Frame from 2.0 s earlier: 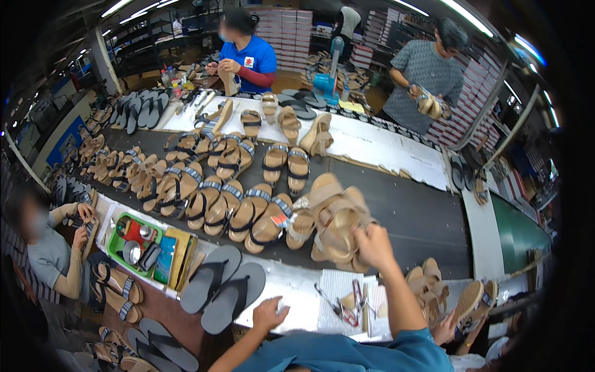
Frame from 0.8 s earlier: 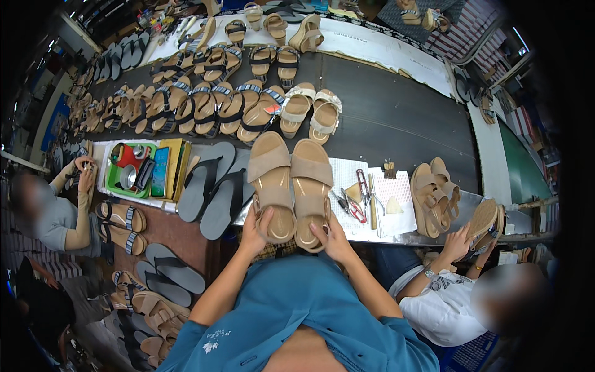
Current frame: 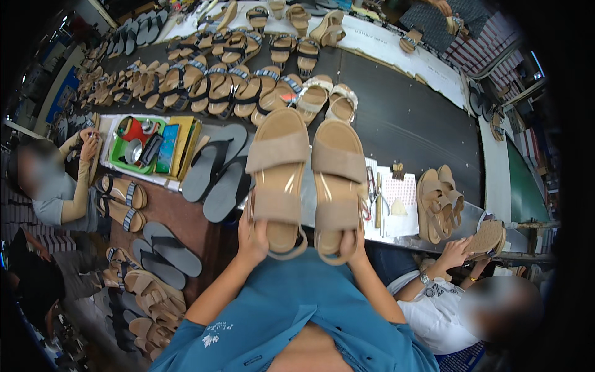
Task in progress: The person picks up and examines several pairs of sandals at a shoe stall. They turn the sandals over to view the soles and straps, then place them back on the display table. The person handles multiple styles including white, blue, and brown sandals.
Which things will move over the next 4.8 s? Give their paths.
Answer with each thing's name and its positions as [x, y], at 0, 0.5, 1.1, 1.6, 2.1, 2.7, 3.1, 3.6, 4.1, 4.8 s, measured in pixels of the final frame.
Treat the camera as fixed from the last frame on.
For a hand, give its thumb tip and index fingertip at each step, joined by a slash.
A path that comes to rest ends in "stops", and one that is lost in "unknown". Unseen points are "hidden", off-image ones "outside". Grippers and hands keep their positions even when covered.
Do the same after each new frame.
tan wedge sandal with buckle: [279, 181] [288, 192] [291, 184] [293, 190] [289, 187] [284, 183] [287, 210] [287, 210] [287, 210] [287, 175]
tan wedge sandal with buckle: [338, 190] [326, 167] [326, 167] [326, 167] [326, 167] [330, 183] [328, 146] [312, 149] [379, 189] [391, 202]
left hand: [268, 210]/[264, 189] [261, 208]/[259, 198] [276, 198]/[274, 179] [276, 200]/[276, 183] [267, 195]/[272, 182] [280, 189]/[272, 176] [313, 171]/[299, 137] [270, 164]/[279, 137] [307, 238]/[317, 206] [279, 183]/[282, 177]
right hand: [340, 223]/[348, 197] [345, 206]/[348, 189] [314, 199]/[316, 175] [321, 198]/[317, 173] [315, 198]/[318, 179] [347, 193]/[345, 182] [357, 166]/[358, 142] [340, 183]/[348, 149] [385, 185]/[346, 171] [387, 193]/[351, 173]

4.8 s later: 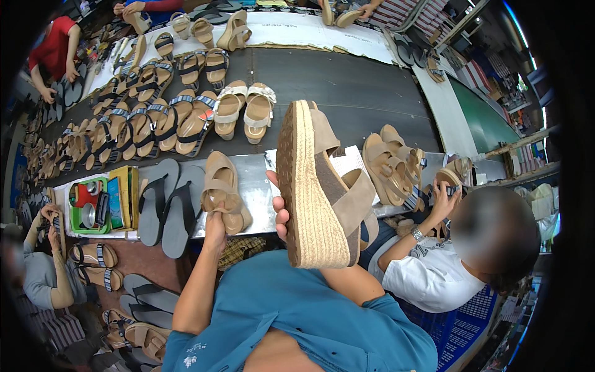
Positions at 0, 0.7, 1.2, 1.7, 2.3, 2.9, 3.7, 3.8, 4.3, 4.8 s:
tan wedge sandal with buckle: [223, 193] [207, 217] [212, 223] [216, 241] [213, 217] [184, 234] [200, 239] [198, 241] [197, 245] [178, 233]
tan wedge sandal with buckle: [321, 188] [298, 196] [301, 205] [313, 224] [287, 198] [266, 198] [266, 218] [267, 216] [267, 218] [279, 210]
left hand: [220, 201]/[223, 194] [198, 220]/[250, 206] [207, 242]/[242, 212] [203, 266]/[204, 231] [228, 251]/[190, 216] [178, 275]/[187, 215] [187, 241]/[183, 217] [189, 239]/[186, 215] [211, 248]/[189, 216] [185, 230]/[176, 211]
right hand: [316, 180]/[270, 175] [292, 199]/[262, 212] [298, 210]/[264, 224] [320, 214]/[276, 216] [292, 202]/[293, 170] [305, 202]/[279, 177] [280, 209]/[285, 187] [281, 208]/[287, 187] [278, 209]/[286, 191] [292, 198]/[295, 189]

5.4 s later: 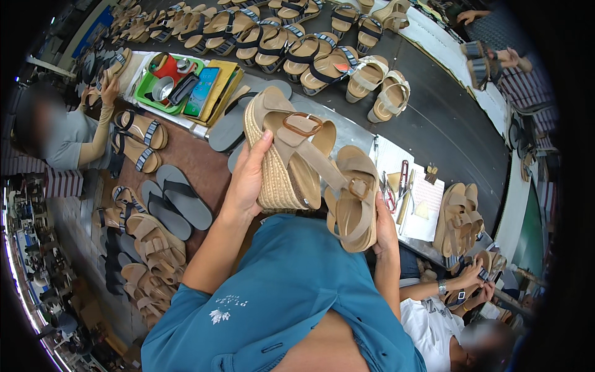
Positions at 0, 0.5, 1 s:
tan wedge sandal with buckle: [284, 151] [330, 156] [327, 158]
tan wedge sandal with buckle: [353, 197] [373, 167] [371, 169]
left hand: [266, 133]/[280, 126] [305, 150]/[323, 153] [303, 153]/[319, 155]

